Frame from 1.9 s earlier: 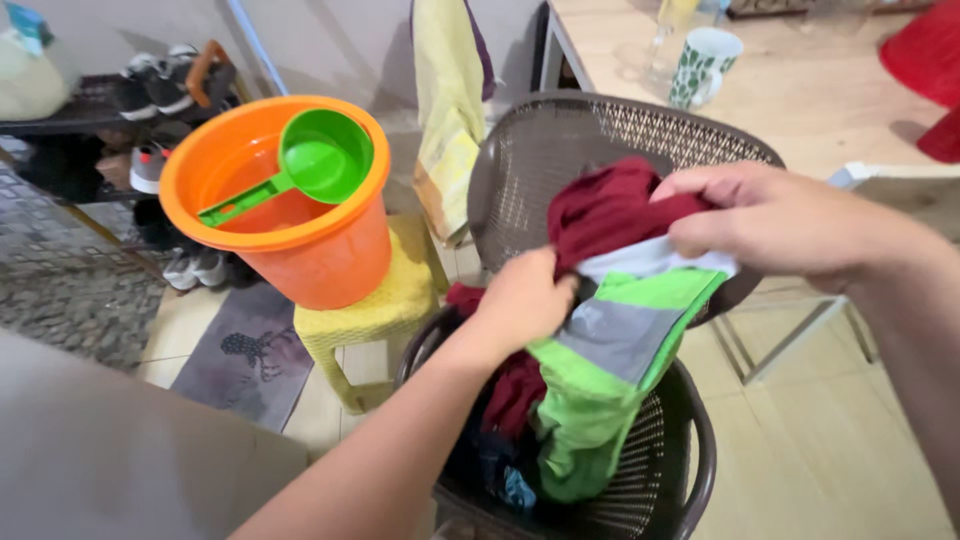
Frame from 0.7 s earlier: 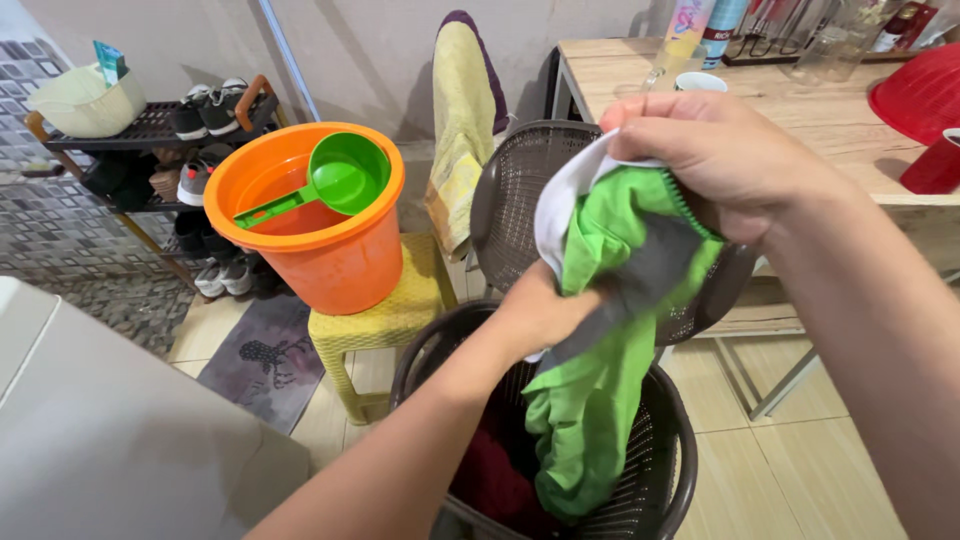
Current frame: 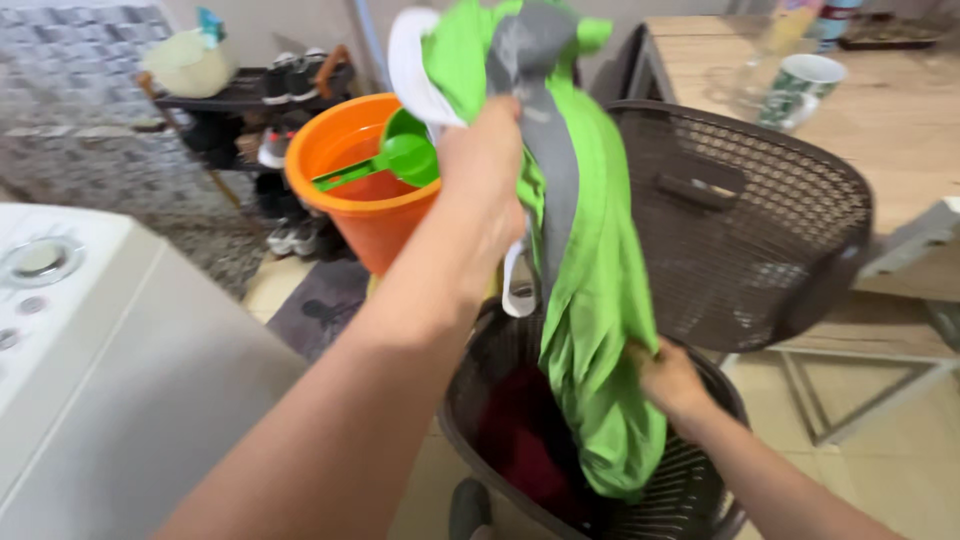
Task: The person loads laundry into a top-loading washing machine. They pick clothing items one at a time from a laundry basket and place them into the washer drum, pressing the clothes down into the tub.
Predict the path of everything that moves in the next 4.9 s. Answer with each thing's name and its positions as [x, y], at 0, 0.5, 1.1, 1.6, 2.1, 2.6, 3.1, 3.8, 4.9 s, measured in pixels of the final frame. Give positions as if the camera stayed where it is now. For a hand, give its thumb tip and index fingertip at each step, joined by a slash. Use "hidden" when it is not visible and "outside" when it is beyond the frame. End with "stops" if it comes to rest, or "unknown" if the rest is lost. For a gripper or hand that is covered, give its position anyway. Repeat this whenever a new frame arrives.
white strappy undershirt: [420, 75] [456, 201] [288, 196] outside outside outside outside outside outside
green and grey garment: [588, 255] [621, 305] [452, 493] hidden hidden hidden hidden hidden hidden
left hand: [511, 98]/[513, 95] [462, 107]/[466, 138] [200, 160]/[219, 119] outside outside outside outside outside outside
right hand: [624, 353]/[627, 344] [722, 263]/[711, 258] [327, 137]/[270, 172] outside outside outside outside outside outside

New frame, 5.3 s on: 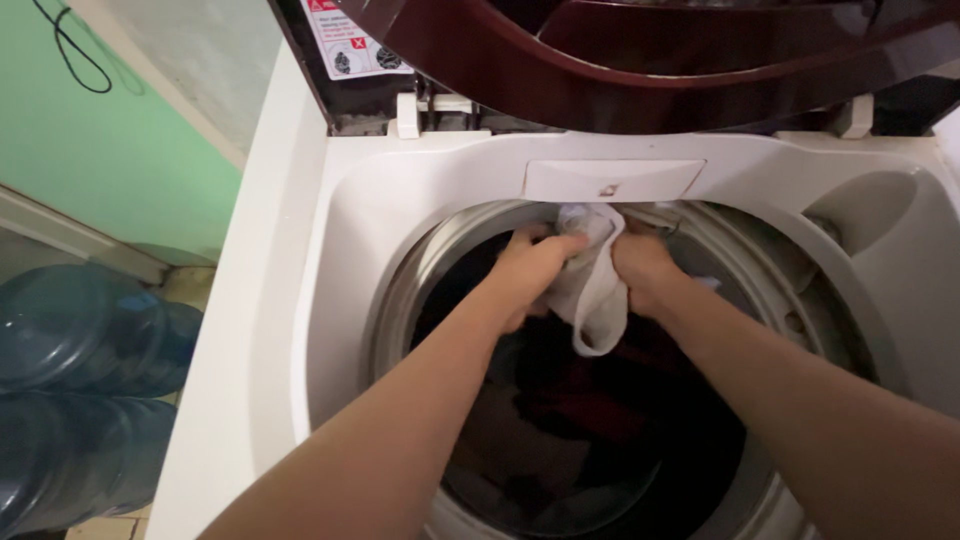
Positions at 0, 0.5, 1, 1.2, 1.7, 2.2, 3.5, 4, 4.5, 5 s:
white strappy undershirt: [591, 276] [566, 269] [577, 278] [576, 274] [579, 280] [578, 269] [577, 273] [563, 275] [571, 273] [560, 274]
left hand: [579, 242]/[542, 233] [542, 228]/[532, 250] [576, 221]/[573, 232] [563, 246]/[567, 251] [561, 249]/[579, 237] [526, 237]/[537, 262] [573, 219]/[582, 220] [583, 267]/[563, 220] [578, 233]/[575, 228] [565, 240]/[553, 236]
right hand: [595, 231]/[584, 212] [606, 247]/[587, 251] [577, 253]/[578, 253] [573, 247]/[579, 231] [575, 218]/[573, 241] [588, 249]/[576, 249] [602, 270]/[575, 256] [594, 236]/[579, 218] [588, 224]/[567, 220] [592, 221]/[583, 224]

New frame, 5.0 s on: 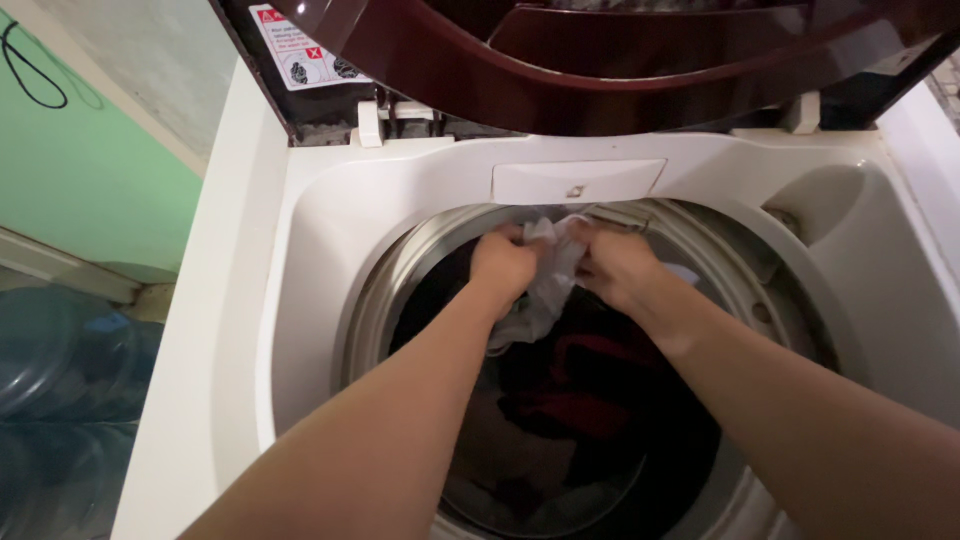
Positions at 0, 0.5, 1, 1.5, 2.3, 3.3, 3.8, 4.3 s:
white strappy undershirt: [546, 279] [539, 267] [519, 280] [549, 269] [561, 283] [563, 268] [551, 288] [620, 293]
left hand: [549, 245]/[537, 242] [489, 242]/[479, 232] [522, 247]/[528, 240] [528, 297]/[540, 300] [527, 250]/[518, 262] [548, 305]/[552, 280] [472, 235]/[547, 261] [592, 262]/[624, 258]
right hand: [575, 225]/[566, 228] [613, 238]/[615, 236] [561, 282]/[538, 274] [580, 236]/[563, 236] [584, 237]/[574, 246] [579, 247]/[565, 251] [603, 265]/[557, 264] [630, 242]/[593, 253]

